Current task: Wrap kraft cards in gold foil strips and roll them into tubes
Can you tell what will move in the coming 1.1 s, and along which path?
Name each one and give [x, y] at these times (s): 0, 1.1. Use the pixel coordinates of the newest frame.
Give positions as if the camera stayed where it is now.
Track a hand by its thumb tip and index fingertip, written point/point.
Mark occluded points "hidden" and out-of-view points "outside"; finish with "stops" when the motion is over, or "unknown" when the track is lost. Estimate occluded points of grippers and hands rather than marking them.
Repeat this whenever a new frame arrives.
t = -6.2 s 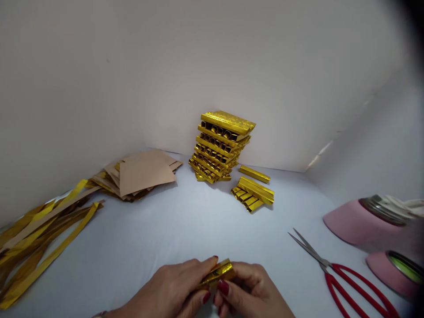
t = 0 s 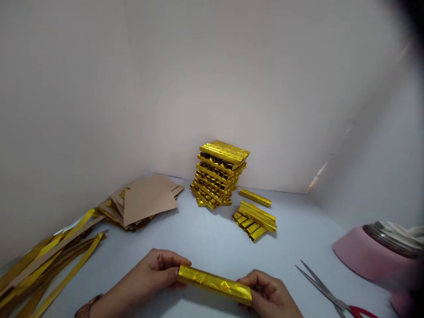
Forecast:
left hand: [189, 270]/[193, 269] [187, 273]/[189, 279]

